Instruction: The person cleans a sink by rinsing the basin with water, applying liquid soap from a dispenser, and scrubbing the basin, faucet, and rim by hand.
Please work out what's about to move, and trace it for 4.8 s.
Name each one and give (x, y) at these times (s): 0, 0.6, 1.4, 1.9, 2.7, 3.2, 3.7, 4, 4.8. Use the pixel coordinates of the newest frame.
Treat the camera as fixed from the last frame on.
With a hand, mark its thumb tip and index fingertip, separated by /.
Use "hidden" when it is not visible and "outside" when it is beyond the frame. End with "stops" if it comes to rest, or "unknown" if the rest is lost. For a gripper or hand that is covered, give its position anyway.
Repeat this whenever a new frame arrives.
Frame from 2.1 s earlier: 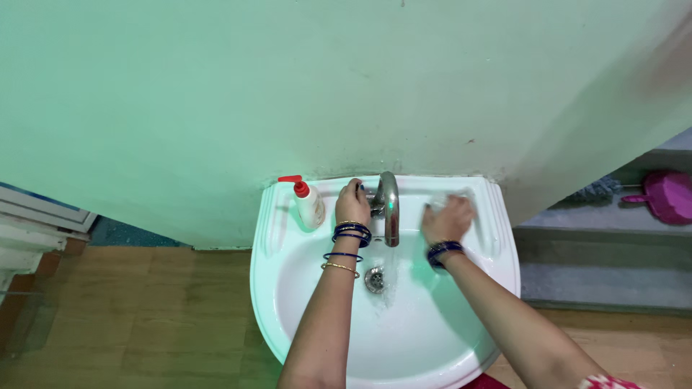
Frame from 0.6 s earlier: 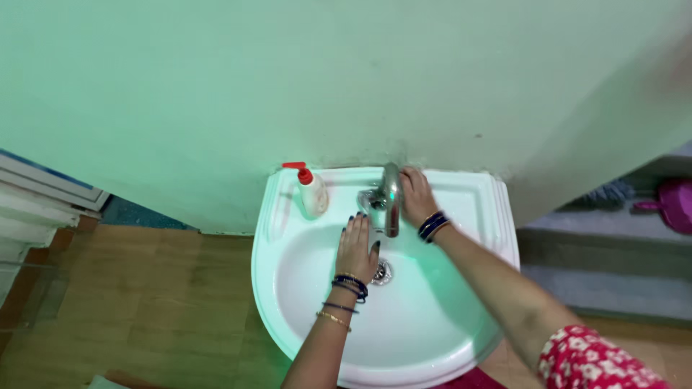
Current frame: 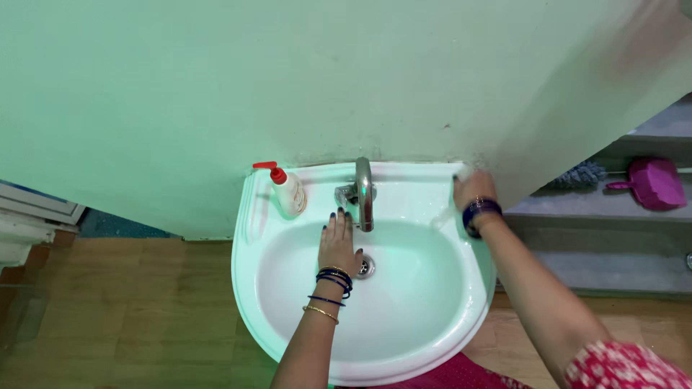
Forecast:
small white cleaning cloth: (466, 176) (472, 200) (419, 323) (349, 339) (324, 311) (412, 297) (349, 304) (369, 332) (290, 326)
left hand: (359, 252)/(345, 214) (359, 251)/(345, 213) (307, 318)/(299, 316) (297, 319)/(289, 329) (302, 312)/(296, 318) (398, 341)/(386, 307) (336, 307)/(334, 309) (364, 341)/(360, 318) (290, 355)/(293, 308)
right hand: (457, 181)/(469, 183) (456, 207)/(474, 201) (413, 323)/(423, 315) (347, 343)/(357, 342) (320, 315)/(333, 323) (418, 307)/(419, 294) (342, 302)/(359, 290) (371, 349)/(372, 324) (289, 340)/(298, 314)

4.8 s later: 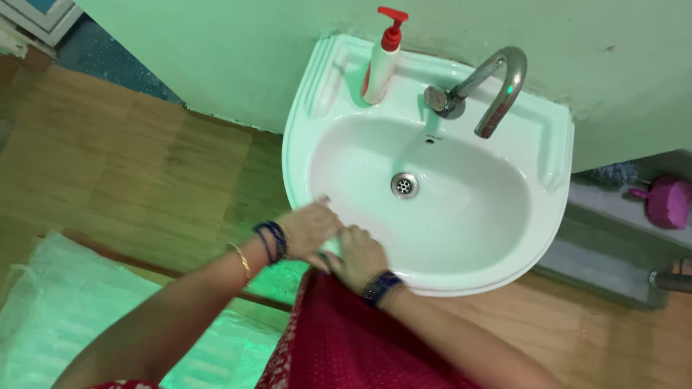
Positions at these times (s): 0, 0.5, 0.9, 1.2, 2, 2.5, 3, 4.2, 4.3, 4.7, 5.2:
small white cleaning cloth: (333, 242) (452, 265) (304, 182) (317, 124) (344, 85) (320, 224) (438, 223) (342, 196) (355, 178) (424, 197) (353, 249)
left hand: (328, 271)/(338, 224) (458, 295)/(440, 283) (304, 225)/(313, 182) (317, 144)/(294, 115) (341, 104)/(310, 89) (387, 250)/(351, 222) (472, 261)/(436, 230) (397, 234)/(376, 190) (310, 189)/(354, 172) (445, 242)/(418, 201) (365, 263)/(361, 227)
right hand: (330, 256)/(343, 232) (454, 284)/(455, 265) (307, 217)/(320, 184) (298, 152)/(301, 116) (315, 92)/(323, 74) (353, 269)/(350, 228) (457, 255)/(435, 234) (332, 258)/(331, 203) (340, 235)/(339, 177) (424, 215)/(419, 190) (362, 265)/(363, 231)

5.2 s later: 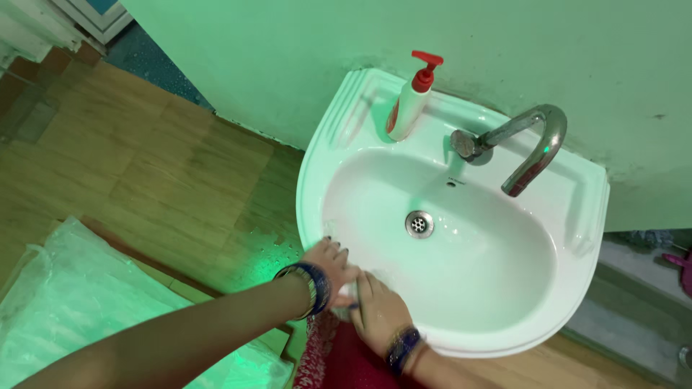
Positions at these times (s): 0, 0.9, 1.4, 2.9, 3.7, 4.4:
white soap bottle with red pump: (409, 108) (409, 108) (409, 108) (409, 108) (409, 108) (368, 216)
small white cleaning cloth: (348, 290) (533, 178) (544, 191) (584, 186) (498, 187) (404, 145)
left hand: (359, 308)/(359, 267) (502, 192)/(503, 170) (506, 217)/(512, 184) (547, 222)/(554, 196) (447, 155)/(399, 138) (376, 236)/(370, 214)
right hand: (355, 308)/(361, 270) (516, 175)/(532, 169) (536, 186)/(551, 174) (569, 193)/(600, 182) (490, 203)/(501, 176) (395, 155)/(431, 140)

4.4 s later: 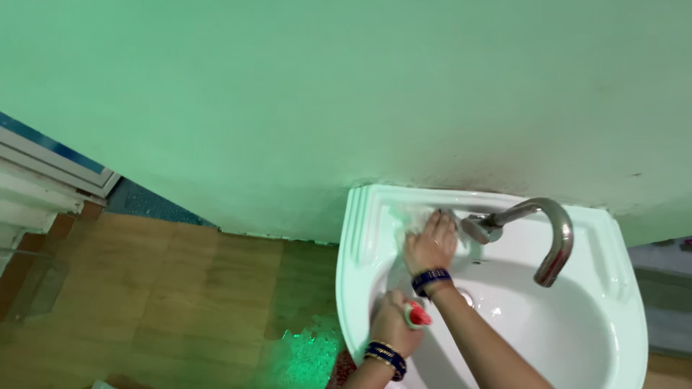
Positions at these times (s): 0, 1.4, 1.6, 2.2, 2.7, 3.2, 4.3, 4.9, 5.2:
white soap bottle with red pump: (409, 317) (448, 304) (448, 304) (448, 304) (448, 304) (448, 304) (480, 324) (446, 324) (464, 336)
small white cleaning cloth: (416, 221) (410, 214) (443, 195) (356, 193) (338, 303) (506, 225) (593, 350) (503, 380) (525, 336)
left hand: (418, 324)/(405, 303) (436, 260)/(412, 215) (452, 250)/(442, 202) (389, 221)/(357, 191) (401, 354)/(356, 313) (546, 314)/(529, 250) (491, 333)/(488, 318) (489, 340)/(502, 305) (474, 337)/(483, 306)
right hand: (410, 233)/(440, 211) (396, 236)/(408, 214) (435, 220)/(440, 199) (356, 215)/(363, 191) (383, 279)/(384, 254) (490, 266)/(501, 246) (637, 355)/(615, 342) outside/(506, 383) (528, 335)/(518, 320)

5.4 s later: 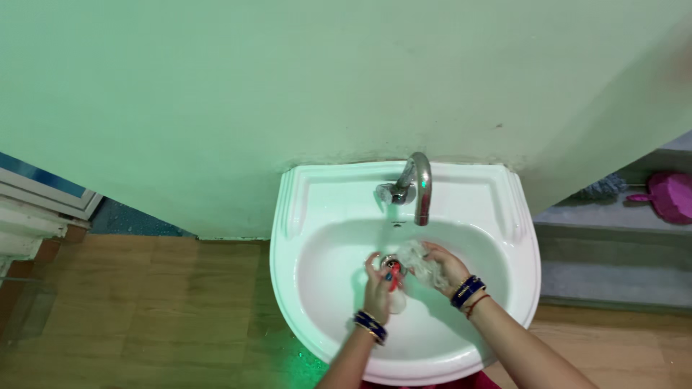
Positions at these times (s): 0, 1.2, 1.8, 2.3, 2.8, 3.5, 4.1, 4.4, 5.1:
white soap bottle with red pump: (394, 290) (396, 286) (392, 267) (392, 267) (392, 267) (413, 282) (399, 272) stops
small white cleaning cloth: (422, 265) (473, 205) hidden hidden hidden (413, 208) (372, 203) (369, 199) (361, 189)
left hand: (390, 274)/(380, 251) (402, 269)/(388, 253) (464, 227)/(447, 198) (456, 217)/(450, 197) (453, 214)/(453, 199) (432, 283)/(411, 251) (392, 235)/(372, 210) (380, 211)/(374, 189) (368, 218)/(376, 202)
right hand: (427, 258)/(416, 245) (476, 202)/(475, 196) (423, 228)/(424, 208) (423, 214)/(424, 197) (427, 209)/(431, 194) (420, 222)/(417, 205) (371, 221)/(371, 205) (362, 204)/(369, 187) (351, 214)/(359, 196)

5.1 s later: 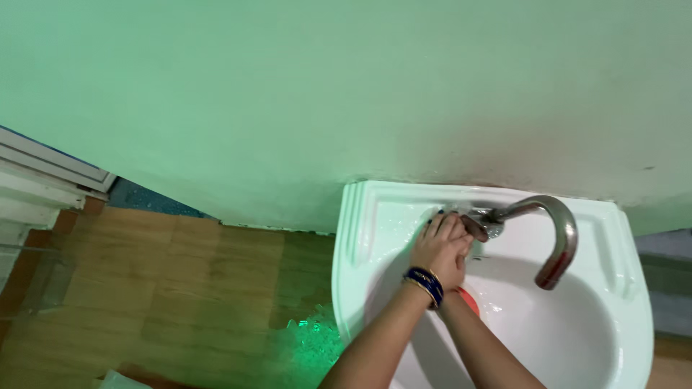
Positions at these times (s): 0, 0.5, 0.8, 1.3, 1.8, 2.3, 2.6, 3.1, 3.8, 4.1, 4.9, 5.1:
white soap bottle with red pump: (465, 304) (465, 304) (465, 304) (468, 316) (482, 318) (470, 295) (467, 293) (470, 313) (472, 307) (414, 226) (395, 215) (404, 218)
small white cleaning cloth: (443, 214) (409, 221) (435, 205) (439, 223) (484, 227) (535, 231) (568, 234) (511, 235) (608, 213) (544, 192) (581, 207) (587, 202)
left hand: (457, 257)/(468, 237) (435, 272)/(432, 239) (455, 252)/(454, 217) (473, 314)/(447, 304) (516, 343)/(503, 300) (525, 290)/(534, 255) (482, 312)/(480, 276) (459, 328)/(491, 314) (474, 354)/(466, 297) (402, 251)/(412, 219) (402, 206)/(417, 191) (405, 211)/(428, 194)
right hand: (424, 239)/(435, 219) (400, 266)/(405, 240) (417, 246)/(423, 218) (438, 242)/(428, 222) (470, 251)/(453, 229) (534, 236)/(533, 218) (556, 260)/(552, 237) (528, 262)/(517, 240) (589, 239)/(592, 217) (543, 229)/(535, 211) (565, 236)/(563, 207) (566, 213)/(588, 191)

